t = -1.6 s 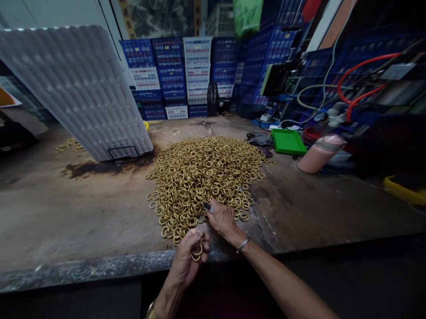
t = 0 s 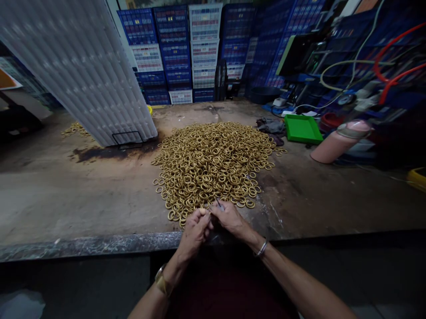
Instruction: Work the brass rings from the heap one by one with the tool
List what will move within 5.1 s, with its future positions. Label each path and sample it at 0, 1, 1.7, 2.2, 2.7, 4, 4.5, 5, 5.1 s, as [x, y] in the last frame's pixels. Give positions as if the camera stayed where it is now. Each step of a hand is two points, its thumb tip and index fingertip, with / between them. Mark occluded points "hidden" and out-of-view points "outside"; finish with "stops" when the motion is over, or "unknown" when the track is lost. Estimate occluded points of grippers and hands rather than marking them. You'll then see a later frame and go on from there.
small grey cutter with dark blade: [220, 206] [213, 206] [220, 203] [218, 207] [216, 209] [215, 219] [215, 219] [217, 203] [216, 202]
bunch of brass rings: hidden [200, 238] [194, 229] hidden hidden hidden hidden [192, 238] [192, 237]
brass ring: hidden hidden [211, 205] [203, 213] [202, 214] [204, 217] [206, 226] hidden hidden
left hand: [210, 213]/[211, 221] [204, 219]/[205, 226] [197, 211]/[198, 216] [203, 213]/[205, 218] [202, 215]/[203, 223] [201, 219]/[201, 225] [203, 226]/[204, 234] [196, 221]/[199, 219] [195, 221]/[199, 219]
right hand: [210, 206]/[213, 214] [215, 208]/[210, 205] [209, 203]/[210, 208] [205, 209]/[208, 217] [205, 210]/[208, 215] [214, 221]/[210, 223] [216, 221]/[209, 222] [216, 205]/[216, 203] [216, 205]/[216, 203]

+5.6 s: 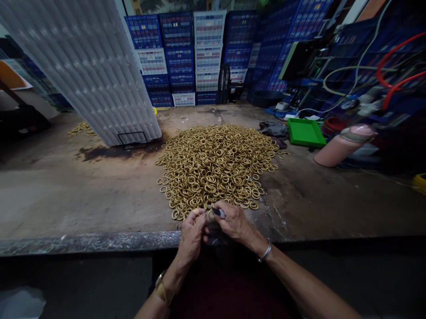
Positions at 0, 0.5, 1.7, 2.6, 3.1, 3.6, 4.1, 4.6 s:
small grey cutter with dark blade: [219, 213] [221, 211] [213, 223] [219, 208] [221, 206] [219, 215] [219, 213] [214, 223]
brass ring: hidden hidden hidden hidden [220, 218] [205, 216] [205, 217] [206, 220]
left hand: [207, 213]/[207, 214] [209, 217]/[210, 221] [205, 216]/[205, 226] [196, 219]/[199, 224] [199, 217]/[200, 224] [206, 217]/[207, 225] stops
right hand: [217, 214]/[214, 212] [209, 211]/[212, 219] [215, 225]/[211, 226] [219, 210]/[218, 207] [219, 209]/[220, 206] [209, 217]/[212, 220] [208, 214]/[212, 221] [213, 226]/[210, 229]

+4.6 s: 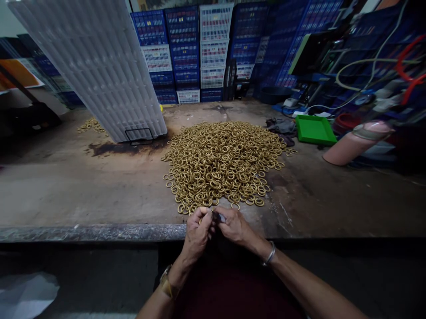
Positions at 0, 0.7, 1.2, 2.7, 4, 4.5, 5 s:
small grey cutter with dark blade: [220, 218] [243, 200] [236, 208] [229, 206] [241, 208] [229, 210] [228, 211]
brass ring: hidden [235, 205] hidden [217, 212] [209, 214] hidden hidden
brass ring: hidden [227, 212] [227, 212] [227, 212] [227, 212] [227, 215] [216, 213]
left hand: [212, 211]/[212, 218] [209, 213]/[210, 220] [206, 213]/[207, 210] [219, 212]/[219, 217] [208, 209]/[210, 215] [206, 209]/[209, 214] [215, 211]/[216, 216]
right hand: [219, 220]/[216, 223] [237, 202]/[236, 204] [237, 210]/[235, 207] [219, 207]/[220, 213] [236, 206]/[234, 206] [227, 213]/[229, 209] [219, 210]/[221, 212]

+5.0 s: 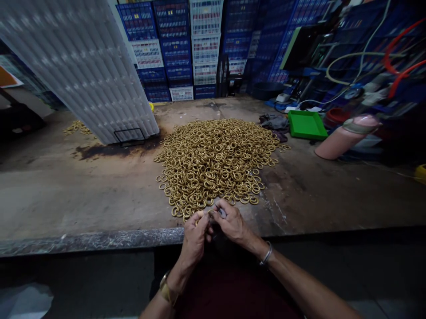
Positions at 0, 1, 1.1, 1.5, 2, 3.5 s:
small grey cutter with dark blade: [222, 212] [222, 206] [223, 206] [213, 221] [224, 205] [215, 222]
right hand: [213, 211]/[216, 213] [211, 207]/[213, 214] [213, 207]/[214, 213] [216, 224]/[211, 224] [222, 211]/[217, 209] [215, 225]/[211, 227]

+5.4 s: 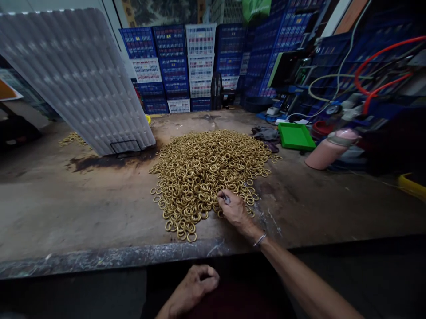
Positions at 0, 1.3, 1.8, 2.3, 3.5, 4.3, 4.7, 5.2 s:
small grey cutter with dark blade: [226, 198] [224, 221] [225, 224] [227, 226] [222, 235] [251, 213] [252, 212] [234, 222]
brass ring: [219, 196] hidden hidden hidden [216, 230] [220, 236] [217, 245] hidden
right hand: [219, 198]/[217, 197] [212, 222]/[217, 229] unknown

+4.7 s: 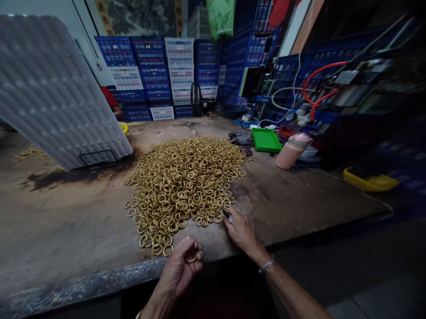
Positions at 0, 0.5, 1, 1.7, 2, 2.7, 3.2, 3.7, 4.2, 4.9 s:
small grey cutter with dark blade: [228, 216] [208, 229] [207, 230] [200, 243] [199, 244] [203, 218] [199, 205] [208, 219] [205, 224] [204, 228]
brass ring: [191, 257] hidden hidden hidden hidden [181, 273] [175, 273] hidden hidden hidden
brass ring: hidden [200, 243] [196, 241] [192, 241] [192, 240] [189, 249] [180, 265] hidden hidden hidden
brass ring: hidden hidden hidden hidden hidden hidden hidden [194, 225] [190, 234] [191, 238]
left hand: [194, 238]/[195, 247] [199, 246]/[203, 241] [199, 242]/[199, 248] [192, 239]/[193, 248] [192, 241]/[192, 248] [188, 250]/[189, 258] [178, 246]/[182, 256] [185, 231]/[186, 226] [192, 242]/[193, 234] [190, 244]/[193, 244]
right hand: [226, 218]/[224, 214] [197, 238]/[201, 238] [196, 233]/[199, 240] [202, 246]/[198, 250] [201, 247]/[199, 250] [204, 220]/[200, 218] [198, 206]/[197, 208] [194, 223]/[197, 226] [192, 231]/[197, 233] [192, 231]/[197, 233]

